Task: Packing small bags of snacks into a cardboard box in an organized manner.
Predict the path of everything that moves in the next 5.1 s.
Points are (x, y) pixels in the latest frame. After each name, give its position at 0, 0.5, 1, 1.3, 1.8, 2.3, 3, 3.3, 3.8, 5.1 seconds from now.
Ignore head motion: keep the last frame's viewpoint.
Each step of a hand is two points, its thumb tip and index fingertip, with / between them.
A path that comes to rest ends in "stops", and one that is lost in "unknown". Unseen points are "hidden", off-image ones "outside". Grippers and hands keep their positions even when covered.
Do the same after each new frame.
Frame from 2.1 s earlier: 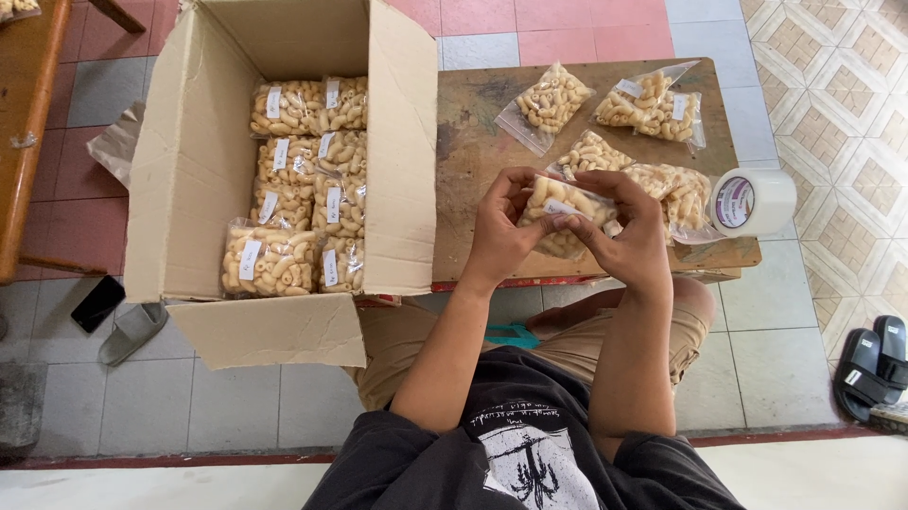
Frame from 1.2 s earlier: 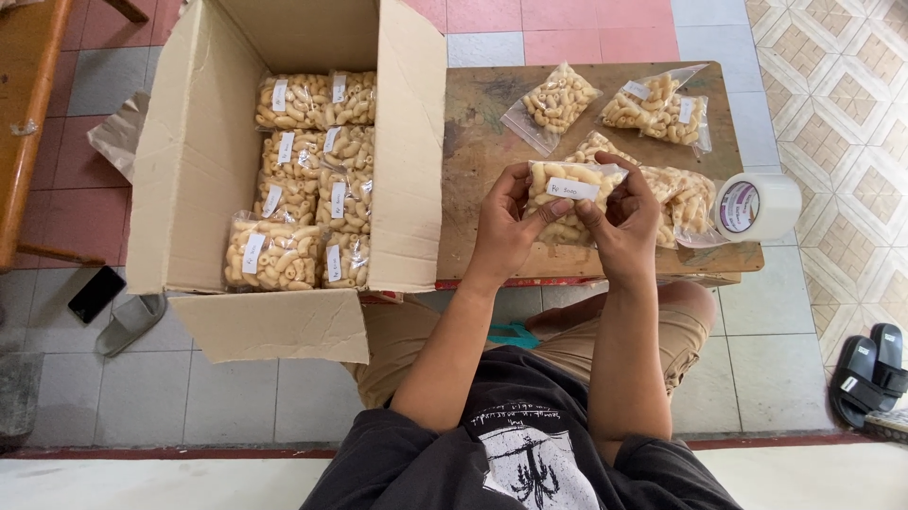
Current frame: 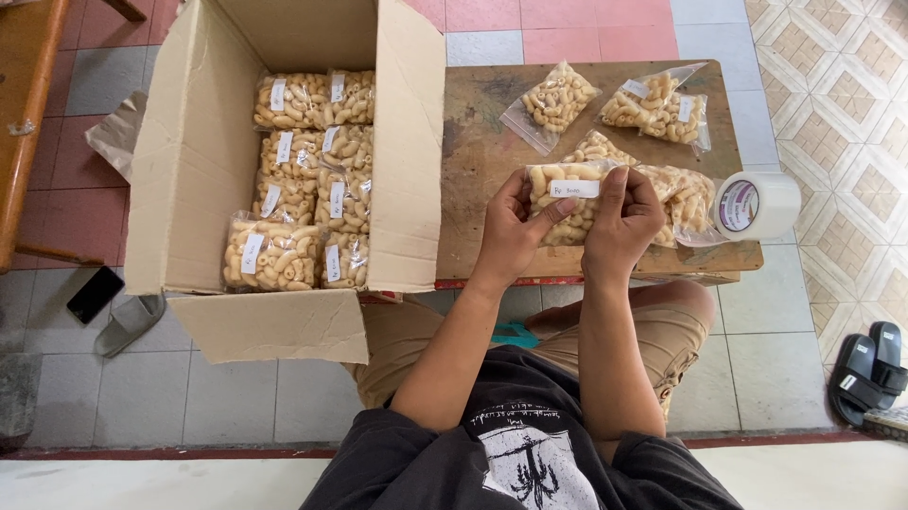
clear bag of macaroni snacks: (570, 197) (565, 194) (563, 196) (550, 181) (406, 85) (267, 110) (258, 182) stops
left hand: (577, 204)/(559, 176) (569, 199)/(553, 175) (567, 198)/(550, 169) (552, 183)/(530, 151) (399, 153)/(291, 76) (221, 160)/(150, 104) (293, 236)/(240, 180) (290, 239)/(242, 190) (289, 241)/(247, 190) (288, 202)/(245, 165)
right hand: (624, 170)/(602, 175) (614, 170)/(601, 168) (618, 170)/(600, 173) (568, 182)/(590, 144) (430, 67)/(448, 21) (269, 79)/(275, 89) (242, 175)/(245, 143) (267, 183)/(251, 143) (285, 187)/(230, 159) (272, 82)/(229, 34)

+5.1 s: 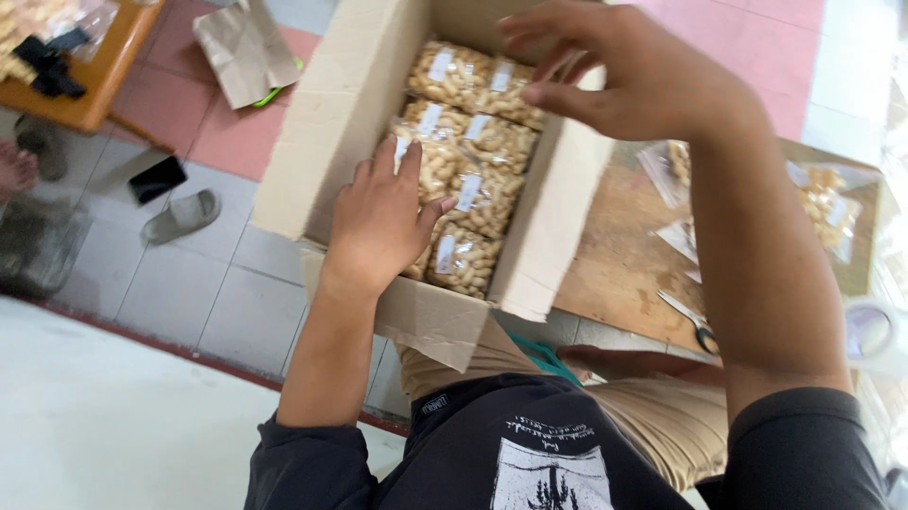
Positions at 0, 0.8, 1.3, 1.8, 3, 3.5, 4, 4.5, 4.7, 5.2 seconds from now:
clear bag of macaroni snacks: (846, 324) (846, 324) (794, 288) (805, 331) (753, 324) (741, 308) (728, 313) (723, 335) (716, 331) (719, 304)
left hand: (449, 198)/(416, 146) (784, 320)/(791, 287) (716, 320)/(714, 293) (784, 340)/(741, 256) (743, 311)/(741, 305) (738, 317)/(731, 282) (727, 315)/(709, 235) (738, 313)/(724, 244) (747, 306)/(717, 264) (723, 279)/(686, 256)
right hand: (528, 95)/(503, 29) (900, 282)/outside (745, 301)/(754, 295) (827, 314)/(825, 315) (746, 318)/(761, 309) (772, 294)/(795, 279) (764, 319)/(742, 295) (770, 322)/(735, 286) (749, 324)/(725, 294) (720, 302)/(750, 264)

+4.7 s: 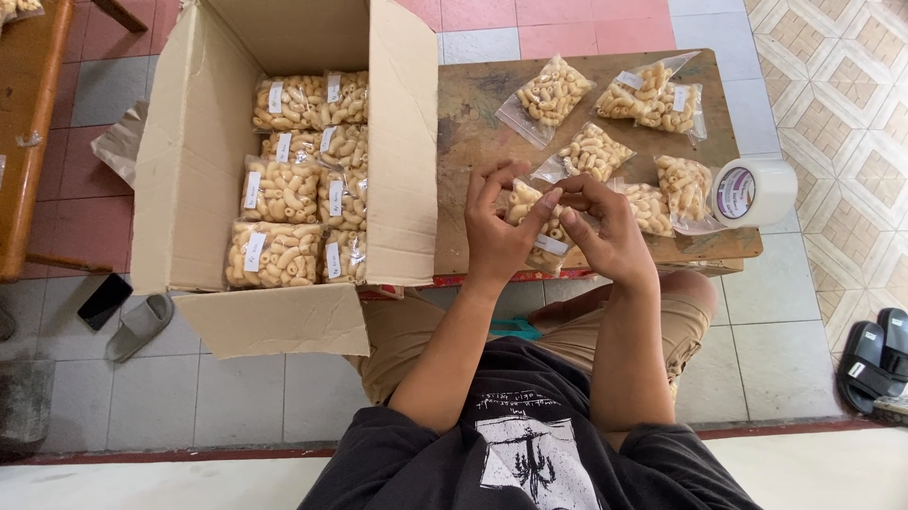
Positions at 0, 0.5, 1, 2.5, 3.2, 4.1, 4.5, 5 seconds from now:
clear bag of macaroni snacks: (542, 227) (543, 203) (554, 193) (547, 191) (536, 184) (528, 174) (545, 108) (386, 54)
left hand: (560, 195)/(529, 170) (531, 180)/(511, 175) (559, 199)/(532, 159) (547, 191)/(530, 173) (534, 185)/(512, 160) (518, 166)/(498, 148) (529, 112)/(507, 94) (289, 34)/(277, 31)
right hand: (565, 209)/(549, 193) (548, 202)/(567, 161) (605, 162)/(582, 187) (568, 169)/(572, 153) (563, 177)/(591, 142) (533, 179)/(563, 136) (545, 121)/(576, 80) (402, 12)/outside

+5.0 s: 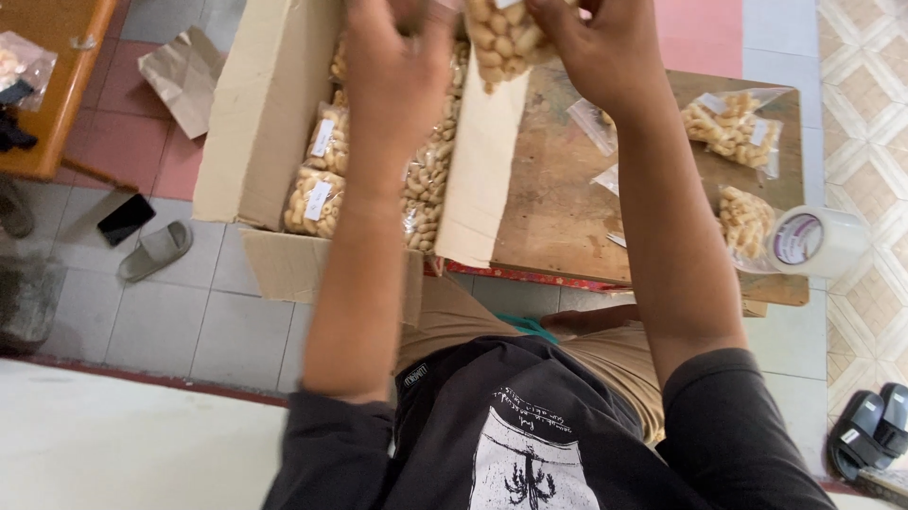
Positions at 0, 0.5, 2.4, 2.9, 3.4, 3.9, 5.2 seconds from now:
clear bag of macaroni snacks: (511, 31) hidden (347, 59) (353, 92) stops
clear bag of macaroni snacks: (667, 165) (667, 165) (667, 165) (667, 165) (667, 165) (664, 166) (643, 193)
left hand: outside (375, 163)/(341, 107) (372, 123)/(331, 74) (483, 33)/(470, 20) (753, 54)/(756, 36) (618, 193)/(630, 162) (639, 197)/(632, 187)

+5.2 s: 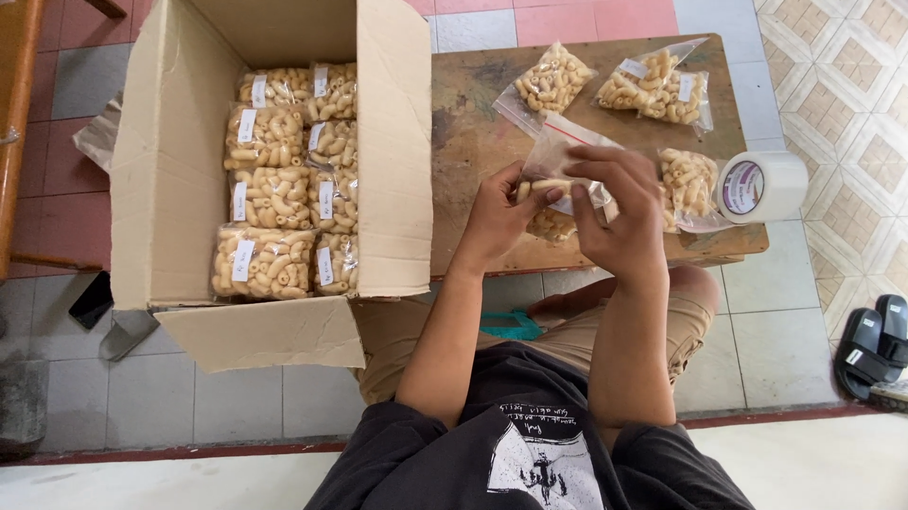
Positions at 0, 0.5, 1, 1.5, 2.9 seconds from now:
clear bag of macaroni snacks: (565, 184) (556, 203) (562, 193) (572, 194) (586, 195)
left hand: (561, 190)/(554, 180) (553, 183)/(536, 171) (579, 201)/(528, 127) (578, 187)/(552, 171) (592, 207)/(574, 177)
right hand: (575, 182)/(571, 169) (545, 213)/(560, 168) (574, 190)/(598, 150) (645, 154)/(604, 164) (649, 155)/(628, 165)

